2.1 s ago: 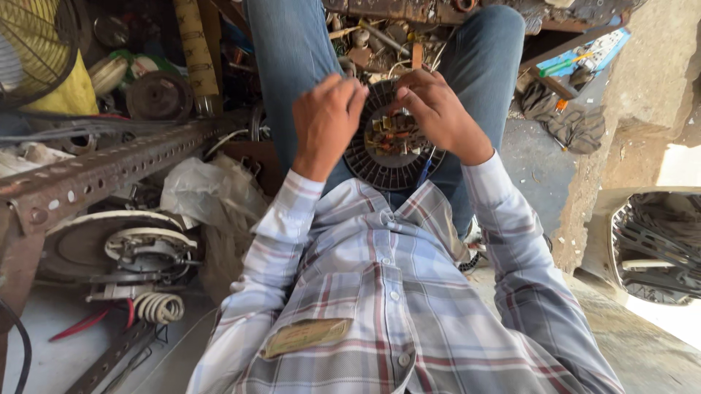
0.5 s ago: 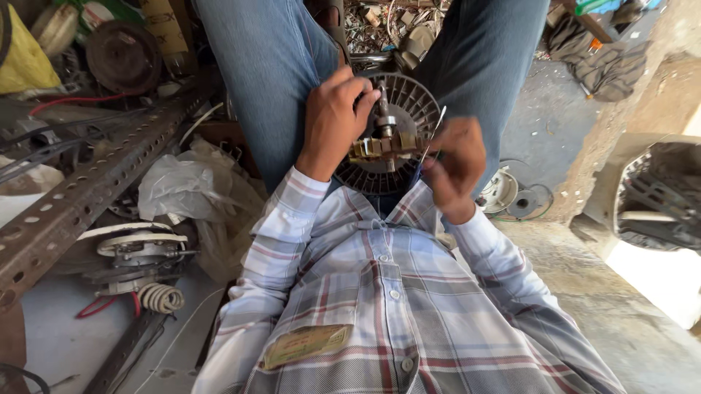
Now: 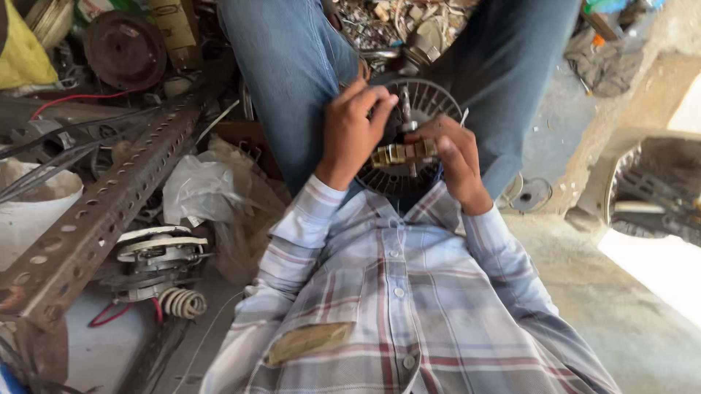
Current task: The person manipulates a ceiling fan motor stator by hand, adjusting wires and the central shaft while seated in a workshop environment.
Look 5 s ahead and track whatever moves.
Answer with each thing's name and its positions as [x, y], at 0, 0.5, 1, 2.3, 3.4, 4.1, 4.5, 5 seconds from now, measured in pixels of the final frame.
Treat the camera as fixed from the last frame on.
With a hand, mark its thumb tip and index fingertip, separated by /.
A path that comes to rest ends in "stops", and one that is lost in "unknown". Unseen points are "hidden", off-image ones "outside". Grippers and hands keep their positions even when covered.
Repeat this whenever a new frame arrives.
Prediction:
ceiling fan stator with shaft: [405, 151] [403, 152] [418, 157] [415, 151] [393, 146] [411, 148] stops
left hand: [394, 94]/[383, 95] [402, 198]/[399, 187] [424, 194]/[415, 200] [445, 140]/[435, 129] [389, 204]/[387, 195] [433, 119]/[419, 112] stops
right hand: [446, 140]/[413, 138] [432, 131]/[416, 134] [416, 189]/[426, 177] [422, 161]/[426, 166] [419, 171]/[415, 171] [438, 157]/[442, 159] [454, 144]/[450, 139] [417, 151]/[437, 131]

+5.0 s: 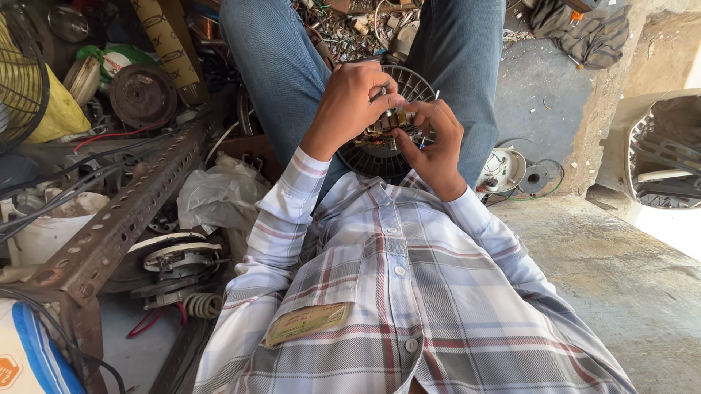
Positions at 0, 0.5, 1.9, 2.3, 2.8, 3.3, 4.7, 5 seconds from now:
ceiling fan stator with shaft: [389, 127] [389, 133] [395, 134] [390, 123] [389, 132] [385, 128] [396, 155] [395, 150]
left hand: [403, 100]/[387, 96] [425, 96]/[411, 92] [424, 118]/[410, 111] [404, 87]/[388, 81] [374, 101]/[353, 107] [381, 182]/[378, 177] [392, 199]/[388, 197] [400, 203]/[394, 201]
right hand: [395, 131]/[407, 108] [398, 127]/[411, 106] [410, 137]/[410, 132] [405, 139]/[408, 136] [411, 94]/[394, 106] [397, 165]/[388, 156] [406, 190]/[397, 180] [400, 192]/[402, 184]

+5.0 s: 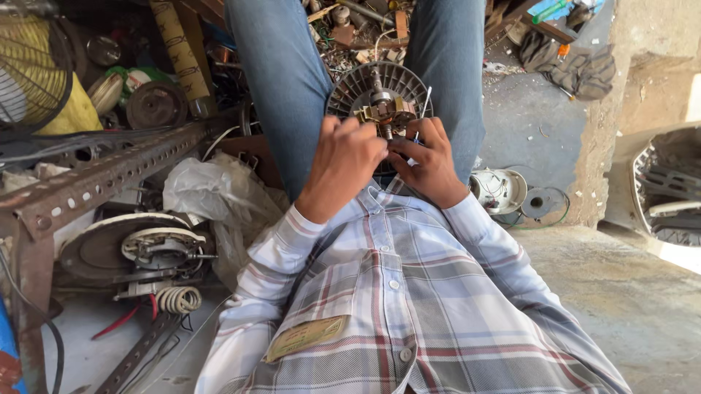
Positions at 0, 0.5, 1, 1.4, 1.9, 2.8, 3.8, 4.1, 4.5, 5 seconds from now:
left hand: [386, 154]/[380, 153] [386, 153]/[375, 157] [392, 78]/[382, 81] [372, 87]/[361, 88] [368, 78]/[357, 79] [397, 86]/[390, 94] [383, 139]/[377, 142] [383, 72]/[369, 69] [371, 123]/[361, 128] [386, 111]/[382, 121]
right hand: [390, 156]/[390, 142] [389, 153]/[389, 130] [393, 133]/[397, 129] [392, 130]/[387, 121] [404, 104]/[386, 105] [393, 130]/[399, 126] [386, 153]/[389, 142] [396, 125]/[401, 125] [405, 76]/[388, 98] [391, 144]/[397, 137]

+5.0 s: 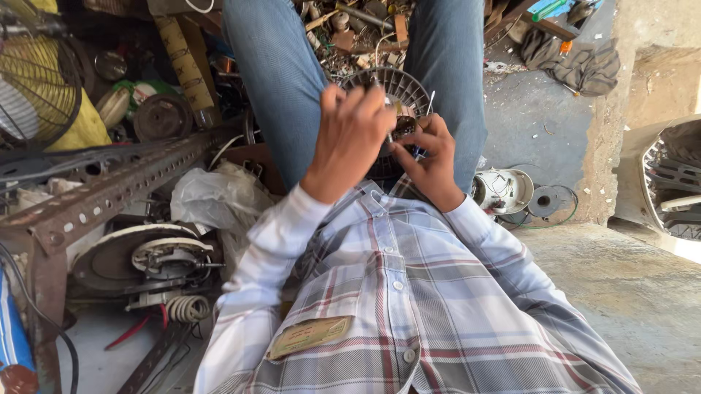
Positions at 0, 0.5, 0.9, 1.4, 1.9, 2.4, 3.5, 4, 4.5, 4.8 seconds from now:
ceiling fan stator with shaft: [399, 120] [382, 119] [378, 114] [387, 113] [382, 120] [378, 120] [383, 116] [398, 117] [380, 121] [378, 119]
left hand: [387, 115]/[384, 125] [358, 74]/[347, 77] [392, 163]/[386, 161] [396, 151]/[387, 159] [377, 83]/[368, 82] [383, 165]/[378, 163] [381, 149]/[370, 151] [399, 136]/[388, 140] [385, 81]/[378, 82] [363, 90]/[354, 89]
right hand: [394, 148]/[400, 140] [409, 83]/[397, 92] [407, 116]/[408, 103] [396, 156]/[395, 146] [411, 116]/[413, 116] [409, 100]/[406, 96] [404, 81]/[388, 100] [389, 150]/[398, 131] [398, 130]/[400, 125] [402, 82]/[392, 95]

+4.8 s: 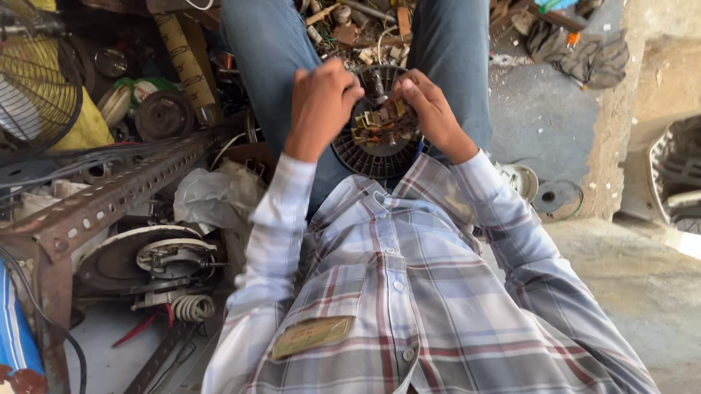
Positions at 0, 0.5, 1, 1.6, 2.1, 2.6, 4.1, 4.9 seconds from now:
ceiling fan stator with shaft: [382, 119] [380, 111] [388, 114] [380, 110] [400, 118] [382, 113] stops
left hand: [367, 90]/[358, 89] [388, 161]/[386, 159] [396, 69]/[388, 73] [385, 147]/[378, 145] [393, 78]/[389, 89] [362, 105]/[353, 113] [392, 158]/[388, 166] [364, 101]/[354, 110]
right hand: [406, 81]/[396, 94] [393, 147]/[385, 135] [397, 127]/[403, 119] [408, 98]/[404, 88] [398, 134]/[401, 128] [402, 82]/[391, 97] [396, 154]/[391, 139] [406, 80]/[391, 96]

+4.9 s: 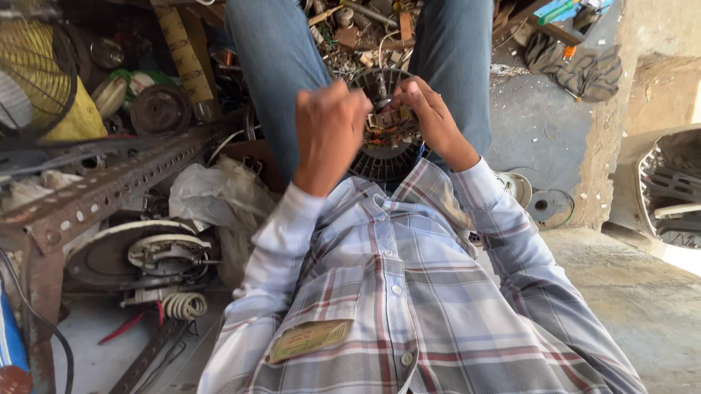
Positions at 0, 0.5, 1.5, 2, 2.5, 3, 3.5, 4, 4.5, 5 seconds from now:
ceiling fan stator with shaft: [387, 120] [386, 116] [385, 117] [388, 120] [382, 120] [404, 130] [384, 128] [383, 120] [387, 127] [392, 138]
left hand: [369, 102]/[358, 111] [398, 168]/[387, 168] [381, 144]/[374, 140] [374, 129]/[370, 126] [395, 170]/[394, 165] [402, 111]/[393, 117] [367, 92]/[358, 92] [380, 158]/[376, 160] [397, 70]/[390, 72] [423, 108]/[416, 103]
right hand: [412, 82]/[395, 98] [399, 155]/[391, 142] [414, 89]/[388, 109] [411, 93]/[384, 101] [415, 101]/[414, 89] [399, 140]/[405, 136] [407, 89]/[390, 109] [388, 154]/[386, 144] [407, 138]/[411, 132] [398, 131]/[407, 119]

